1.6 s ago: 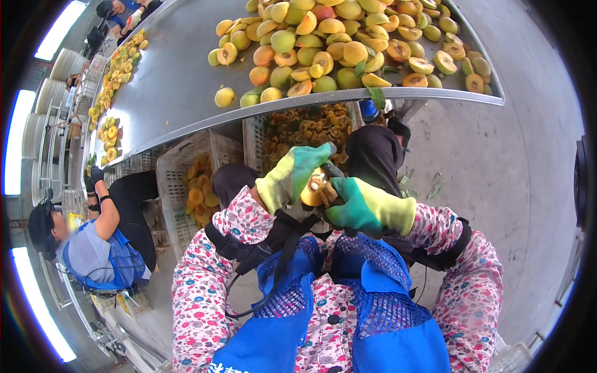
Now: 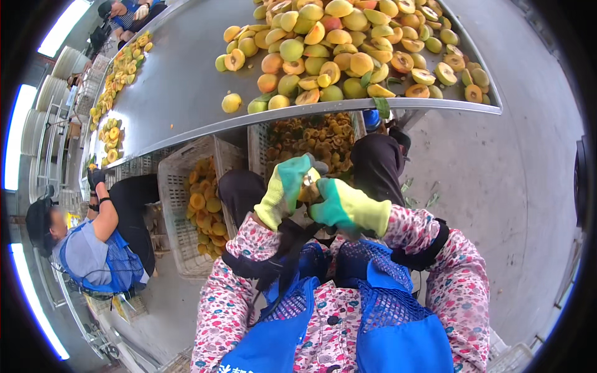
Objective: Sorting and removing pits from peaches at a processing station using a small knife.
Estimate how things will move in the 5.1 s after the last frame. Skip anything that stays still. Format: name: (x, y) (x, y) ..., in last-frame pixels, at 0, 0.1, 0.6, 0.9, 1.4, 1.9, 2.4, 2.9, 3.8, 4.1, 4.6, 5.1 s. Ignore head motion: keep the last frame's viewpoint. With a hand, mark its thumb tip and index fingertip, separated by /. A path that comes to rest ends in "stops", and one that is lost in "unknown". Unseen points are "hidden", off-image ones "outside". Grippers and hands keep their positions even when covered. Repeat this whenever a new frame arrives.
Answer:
small pitting knife: (312, 186) (312, 186) (325, 164) (330, 170) (329, 174) (318, 128) (323, 155) (327, 157) (334, 160) (341, 167) (343, 177) (305, 161)
yellow peach half: (308, 185) (311, 174) (261, 161) hidden hidden hidden hidden hidden hidden hidden hidden hidden
orange-yellow peach half: (271, 63) (271, 63) (271, 63) (271, 63) (280, 83) (294, 115) (316, 138) (331, 142) (330, 146) (346, 151) (337, 169) (297, 153)
left hand: (304, 154)/(319, 162) (305, 154)/(320, 160) (235, 150)/(255, 136) (196, 158)/(189, 150) (284, 78)/(271, 61) (283, 126)/(286, 91) (297, 124)/(303, 115) (314, 114)/(331, 117) (314, 139)/(311, 118) (341, 127)/(352, 125) (343, 139)/(354, 136) (283, 138)/(289, 130)
right hand: (314, 209)/(319, 206) (311, 211)/(311, 214) (323, 181)/(326, 176) (324, 186)/(327, 184) (326, 191)/(331, 188) (315, 148)/(325, 134) (325, 179)/(331, 156) (339, 185)/(342, 168) (334, 187)/(338, 169) (344, 192)/(349, 174) (346, 202)/(344, 198) (316, 179)/(310, 185)

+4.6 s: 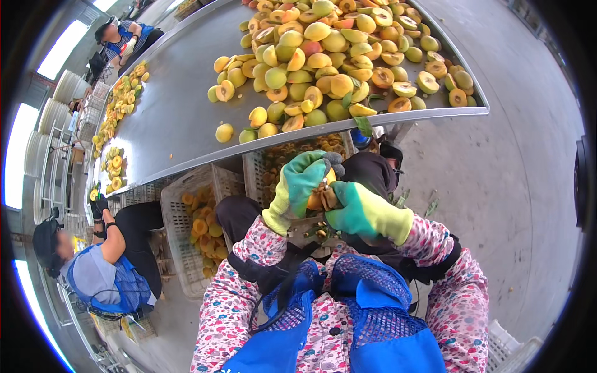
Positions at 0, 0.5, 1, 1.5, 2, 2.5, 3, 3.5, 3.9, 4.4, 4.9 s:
small pitting knife: (326, 196) (289, 184) (305, 182) (326, 153) (306, 150) (313, 174) (308, 177) (307, 177) (315, 186) (326, 197) (319, 207)
orange-yellow peach half: (320, 188) (283, 176) hidden hidden hidden hidden hidden hidden hidden hidden hidden
pale yellow peach half: hidden hidden hidden (265, 93) (293, 147) (304, 170) (295, 175) (300, 176) (311, 183) (324, 191) (312, 204)
left hand: (324, 160)/(335, 155) (270, 163)/(275, 154) (223, 134)/(214, 125) (271, 93)/(265, 76) (282, 134)/(294, 122) (302, 150)/(308, 142) (279, 155)/(299, 150) (280, 159)/(299, 155) (298, 151)/(319, 158) (299, 168)/(323, 171) (307, 173)/(323, 181)
right hand: (330, 219)/(330, 215) (300, 199)/(295, 206) (299, 187)/(299, 193) (317, 170)/(321, 166) (314, 174)/(315, 155) (329, 188)/(324, 169) (319, 203)/(320, 185) (320, 209)/(318, 193) (320, 210)/(321, 190) (327, 221)/(329, 211) (320, 225)/(324, 228)

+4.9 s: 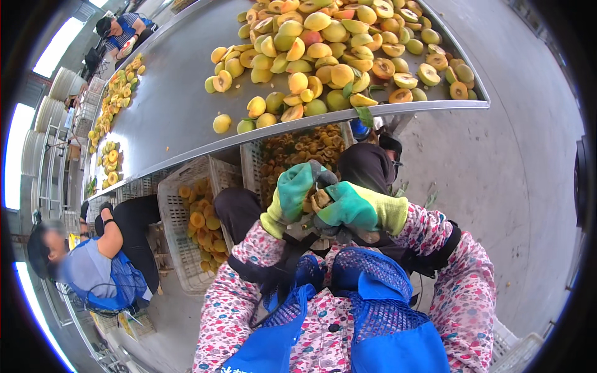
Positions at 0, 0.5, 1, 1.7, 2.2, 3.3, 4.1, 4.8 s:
small pitting knife: (320, 199) (306, 196) (302, 180) (334, 137) (307, 131) (293, 175) (302, 188) (305, 188)
orange peach half: (298, 82) (298, 82) (298, 82) (290, 93) (277, 142) (279, 168) (302, 174) (303, 178)
left hand: (307, 164)/(323, 172) (295, 176)/(306, 173) (185, 181)/(181, 181) (301, 97)/(293, 81) (270, 141)/(275, 113) (255, 153)/(277, 141) (295, 141)/(310, 140) (292, 148)/(308, 155)
right hand: (321, 217)/(325, 220) (309, 211)/(311, 220) (308, 183)/(301, 184) (328, 139)/(320, 145) (297, 136)/(289, 139) (308, 201)/(306, 184) (300, 215)/(301, 207) (305, 211)/(307, 214)

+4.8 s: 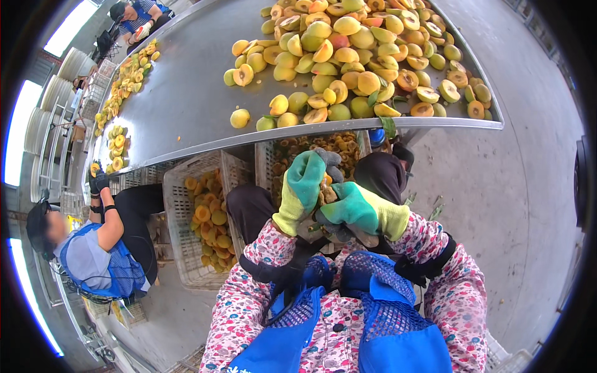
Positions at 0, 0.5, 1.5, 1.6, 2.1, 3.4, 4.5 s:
small pitting knife: (326, 192) (320, 184) (349, 130) (344, 138) (327, 176) (325, 201) (326, 160)
orange peach half: (326, 182) (283, 177) hidden hidden hidden hidden hidden
yellow peach half: (278, 104) (278, 104) (315, 123) (321, 151) (298, 169) (321, 188) hidden
left hand: (317, 150)/(331, 159) (261, 158)/(278, 150) (310, 139)/(312, 104) (323, 175)/(323, 127) (270, 152)/(300, 138) (318, 157)/(333, 169) (221, 132)/(216, 126)
right hand: (326, 215)/(326, 218) (319, 202)/(310, 204) (338, 132)/(330, 141) (335, 142)/(332, 150) (326, 192)/(336, 181) (330, 222)/(331, 218) (326, 160)/(316, 168)

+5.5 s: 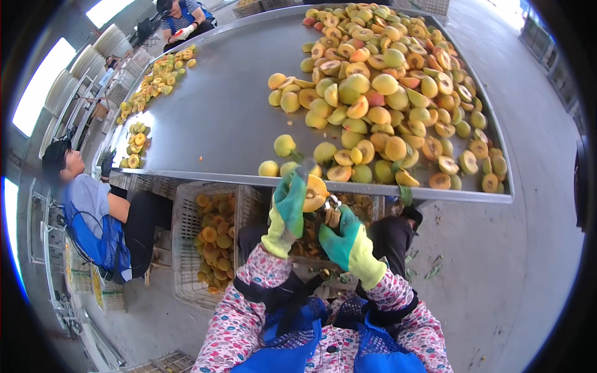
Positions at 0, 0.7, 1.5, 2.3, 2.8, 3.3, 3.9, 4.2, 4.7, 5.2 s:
small pitting knife: (333, 212) (333, 244) (333, 248) hidden hidden (348, 248) (345, 267) (340, 278) (327, 255) (325, 245)
yellow-orange peach half: (312, 193) (330, 245) (331, 246) hidden hidden (348, 249) (349, 261) (337, 276) (322, 242) (228, 226)
left hand: (307, 180)/(308, 164) (315, 224)/(323, 216) (313, 219)/(337, 220) (321, 234)/(327, 221) (338, 246)/(343, 231) (355, 225)/(360, 230) (338, 244)/(350, 237) (343, 248)/(354, 247) (308, 221)/(318, 211) (222, 220)/(218, 207)
right hand: (323, 228)/(330, 217) (334, 263)/(343, 251) (337, 273)/(340, 254) (323, 273)/(327, 257) (335, 280)/(336, 264) (348, 273)/(354, 259) (338, 292)/(337, 289) (336, 302)/(335, 294) (319, 268)/(316, 268) (316, 260)/(300, 252)

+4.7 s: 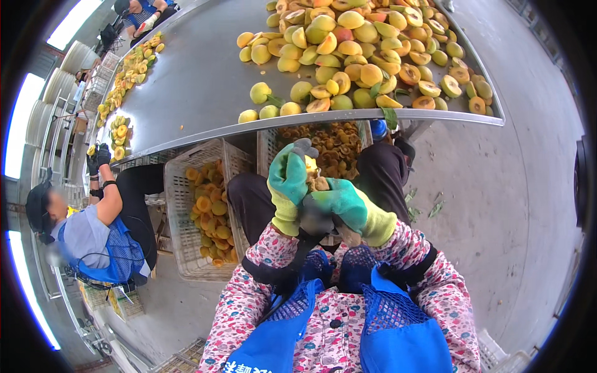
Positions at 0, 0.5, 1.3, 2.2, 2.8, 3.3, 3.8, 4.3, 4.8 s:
small pitting knife: (318, 182) (313, 169) hidden (356, 158) (356, 157) (370, 149) (374, 142) (367, 147) (367, 139)
yellow-orange peach half: (311, 170) (215, 177) hidden hidden hidden hidden hidden hidden hidden
orange peach half: hidden hidden hidden (240, 86) (261, 137) (270, 111) (274, 106) (270, 107) (267, 107)
left hand: (293, 152)/(302, 143) (208, 173)/(203, 161) (255, 47)/(252, 42) (242, 84)/(239, 76) (260, 131)/(262, 116) (270, 105)/(263, 95) (277, 105)/(270, 94) (269, 101)/(264, 94) (268, 102)/(260, 93)
right hand: (311, 197)/(309, 199) (306, 185)/(288, 183) (338, 197)/(337, 188) (347, 167)/(345, 160) (349, 167)/(348, 164) (369, 155)/(350, 155) (381, 148)/(357, 150) (364, 144)/(349, 144) (373, 140)/(348, 146)

